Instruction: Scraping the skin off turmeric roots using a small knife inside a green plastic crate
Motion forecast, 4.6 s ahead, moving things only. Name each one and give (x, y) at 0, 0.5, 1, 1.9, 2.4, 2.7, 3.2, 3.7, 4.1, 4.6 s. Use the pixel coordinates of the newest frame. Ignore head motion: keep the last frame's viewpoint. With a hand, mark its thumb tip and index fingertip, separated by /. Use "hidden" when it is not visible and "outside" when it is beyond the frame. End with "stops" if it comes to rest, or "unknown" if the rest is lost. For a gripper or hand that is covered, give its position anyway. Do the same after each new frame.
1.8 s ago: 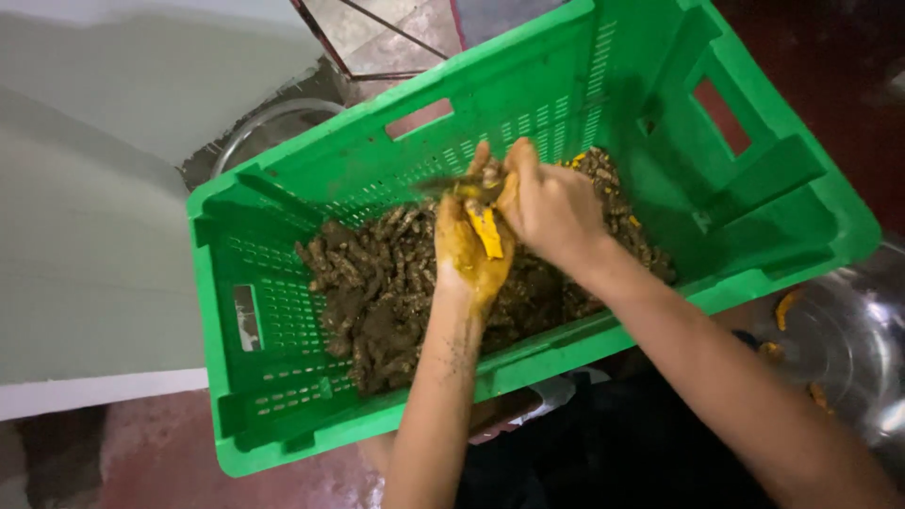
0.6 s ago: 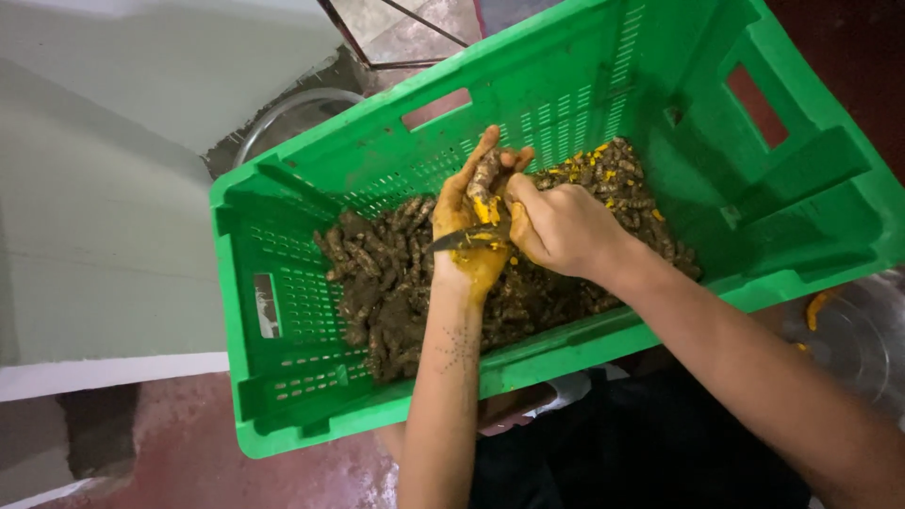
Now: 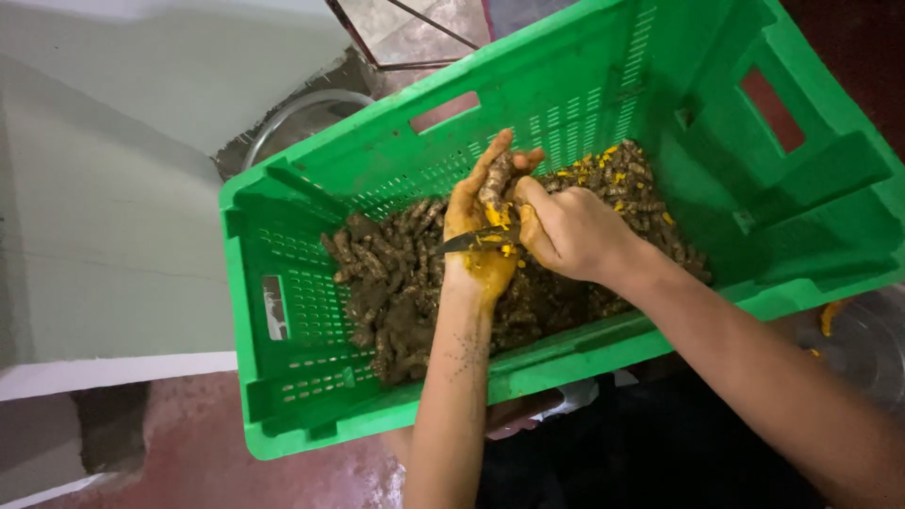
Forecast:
small knife: (482, 239) (477, 228) (500, 171) (575, 115) (534, 157) (494, 198) (517, 178) (499, 193) (493, 188) (519, 175)
partly peeled turmeric root: (495, 192) (499, 200) (533, 230) (531, 205) (507, 189) (500, 186) (503, 195) (511, 179) (505, 186) (502, 198)
left hand: (480, 172)/(506, 135) (482, 176)/(506, 139) (513, 174)/(527, 159) (513, 149)/(537, 120) (487, 162)/(504, 159) (474, 172)/(503, 155) (477, 170)/(508, 171) (486, 181)/(513, 173) (475, 193)/(508, 191) (471, 174)/(511, 189)
right hand: (525, 210)/(520, 204) (520, 213)/(526, 183) (543, 174)/(553, 148) (512, 165)/(535, 146) (533, 167)/(521, 134) (521, 205)/(521, 143) (518, 190)/(534, 111) (518, 206)/(532, 129) (511, 205)/(516, 147) (533, 190)/(545, 119)

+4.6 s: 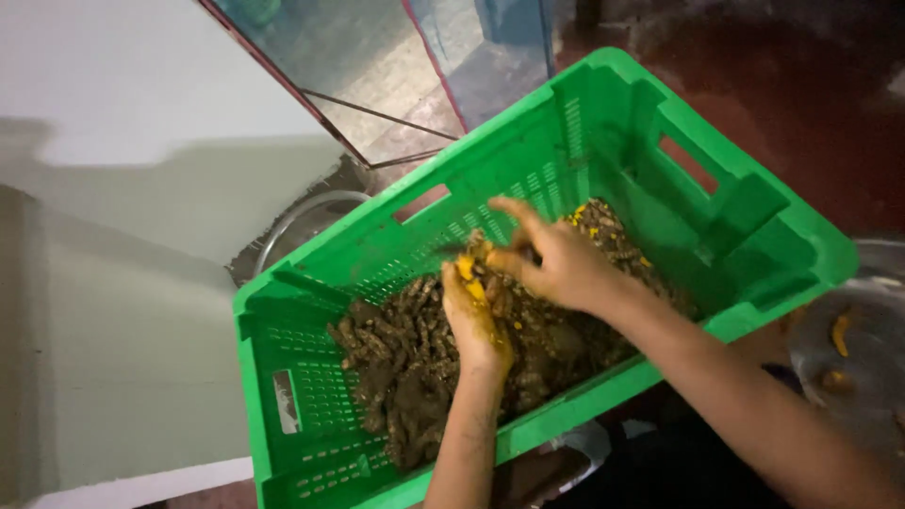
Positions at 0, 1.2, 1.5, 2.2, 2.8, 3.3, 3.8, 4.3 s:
small knife: (478, 252) (483, 266) (465, 287) (473, 272) (504, 258) (468, 283) (473, 257) (469, 273)
partly peeled turmeric root: (471, 271) (491, 266) (478, 264) (484, 259) (488, 259) (488, 256) (489, 256) (481, 256)
left hand: (441, 256)/(477, 263) (455, 257)/(490, 281) (450, 250)/(496, 257) (466, 253)/(485, 272) (474, 261)/(480, 223) (462, 259)/(479, 238) (509, 283)/(469, 244) (469, 251)/(484, 272)
right hand: (491, 262)/(491, 204) (490, 273)/(493, 207) (491, 292)/(482, 229) (492, 278)/(480, 216) (497, 242)/(488, 215) (486, 292)/(495, 209) (498, 267)/(499, 219) (496, 276)/(512, 247)

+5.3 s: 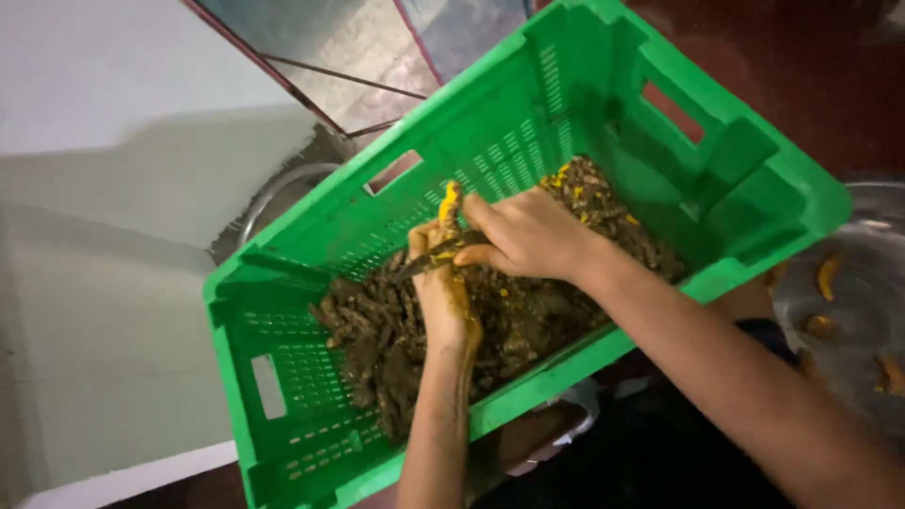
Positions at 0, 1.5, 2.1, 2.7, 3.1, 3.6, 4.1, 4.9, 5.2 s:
small knife: (441, 253) (440, 209) (442, 201) (443, 217) (444, 204) (447, 203) (431, 220) (438, 223) (435, 217)
left hand: (433, 230)/(440, 232) (456, 234)/(453, 210) (456, 240)/(449, 211) (459, 237)/(438, 214) (463, 239)/(445, 201) (447, 249)/(451, 210) (437, 241)/(456, 230) (460, 249)/(457, 219) (459, 247)/(453, 211)
right hand: (456, 262)/(474, 219) (482, 220)/(473, 214) (475, 214)/(471, 208) (473, 229)/(465, 228) (475, 215)/(474, 223) (480, 218)/(475, 210) (466, 236)/(464, 234) (470, 233)/(477, 255) (470, 230)/(474, 237)

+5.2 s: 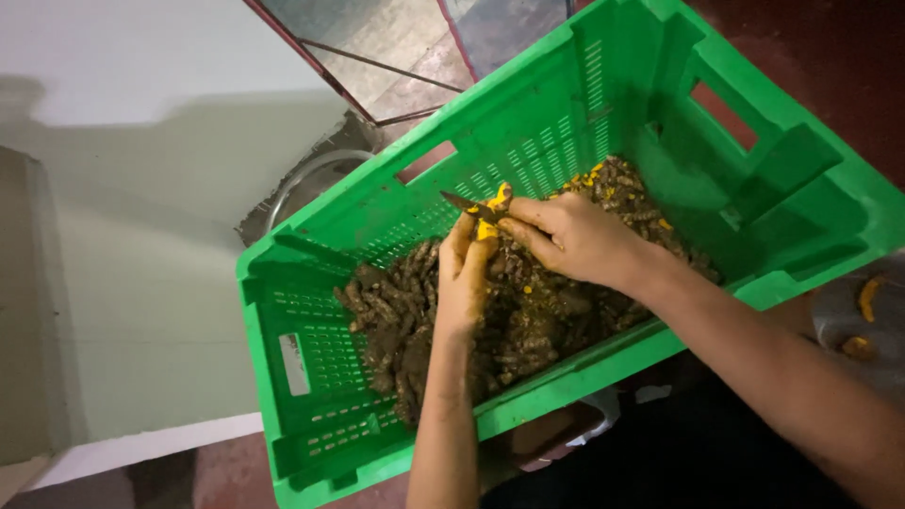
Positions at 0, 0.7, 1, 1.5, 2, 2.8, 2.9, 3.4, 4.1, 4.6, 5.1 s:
small knife: (475, 209) (480, 214) (492, 199) (488, 191) (486, 192) (496, 180) (492, 191) (484, 201) (487, 203) (480, 186) (471, 199)
left hand: (495, 241)/(490, 205) (498, 238)/(493, 200) (490, 235)/(481, 205) (500, 228)/(517, 221) (499, 231)/(494, 215) (491, 226)/(489, 209) (493, 234)/(490, 218) (492, 234)/(491, 219) (489, 232)/(488, 219) (494, 221)/(490, 201) (461, 212)/(478, 186)
right hand: (510, 225)/(512, 233) (512, 233)/(520, 241) (519, 216)/(537, 239) (521, 210)/(531, 206) (525, 213)/(526, 207) (526, 202)/(541, 207) (529, 204)/(527, 201) (514, 216)/(533, 215) (514, 226)/(494, 221) (500, 205)/(513, 238) (495, 227)/(506, 226)

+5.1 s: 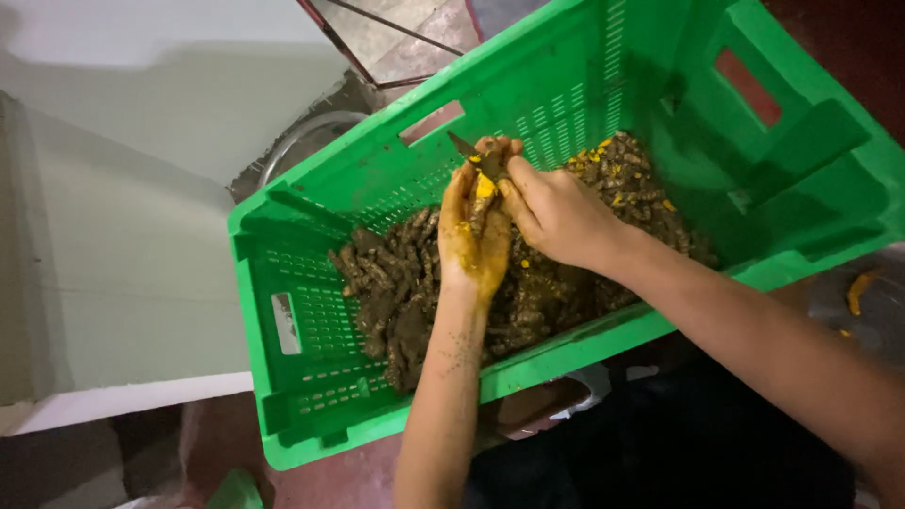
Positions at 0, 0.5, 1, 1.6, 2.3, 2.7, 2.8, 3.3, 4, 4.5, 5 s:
small knife: (478, 158) (469, 174) (460, 227) (464, 195) (454, 203) (455, 248) (450, 248) (460, 237) (461, 198) (453, 207) (456, 191)
partly peeled turmeric root: (484, 189) (481, 190) (457, 184) (460, 184) (461, 197) (444, 193) (442, 194) (449, 194) (449, 192) (445, 196) (453, 201)
left hand: (467, 173)/(486, 146) (465, 179)/(484, 156) (447, 179)/(461, 154) (443, 174)/(461, 145) (441, 187)/(466, 153) (426, 187)/(448, 159) (421, 191)/(442, 169) (429, 191)/(448, 165) (434, 168)/(457, 155) (439, 173)/(455, 136) (420, 180)/(445, 135)
right hand: (502, 190)/(513, 190) (498, 204)/(501, 196) (482, 239)/(480, 229) (484, 222)/(488, 215) (486, 227)/(476, 207) (491, 256)/(472, 237) (486, 254)/(468, 236) (487, 254)/(481, 238) (489, 216)/(484, 194) (486, 220)/(482, 202) (486, 214)/(485, 188)

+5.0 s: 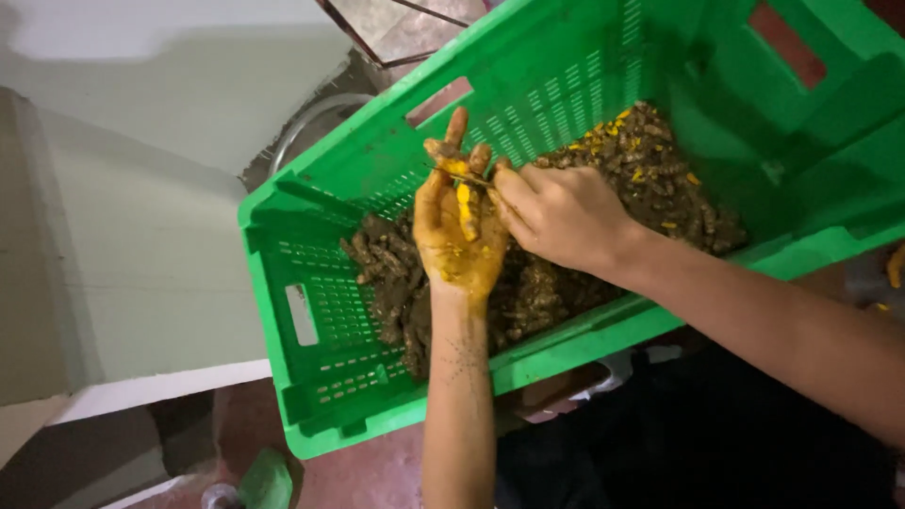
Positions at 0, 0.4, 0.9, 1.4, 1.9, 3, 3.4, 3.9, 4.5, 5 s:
small knife: (467, 178) (459, 218) (468, 203) (465, 252) (474, 227) (461, 263) (465, 212) (464, 189) (463, 249) (476, 202)
partly peeled turmeric root: (464, 189) (459, 193) (468, 193) (458, 199) (465, 202) (446, 199) (452, 199) (460, 206) (446, 193) (482, 205)
left hand: (428, 169)/(453, 118) (426, 166)/(453, 131) (439, 156)/(471, 123) (427, 165)/(450, 136) (447, 157)/(465, 137) (408, 161)/(436, 124) (427, 160)/(453, 152) (444, 163)/(469, 159) (416, 152)/(445, 149) (453, 144)/(489, 176)
right hand: (499, 202)/(497, 174) (494, 236)/(494, 218) (495, 220)/(491, 206) (500, 260)/(502, 241) (501, 241)/(493, 216) (498, 268)/(496, 251) (492, 229)/(485, 207) (491, 207)/(489, 187) (500, 253)/(493, 237) (509, 209)/(512, 194)

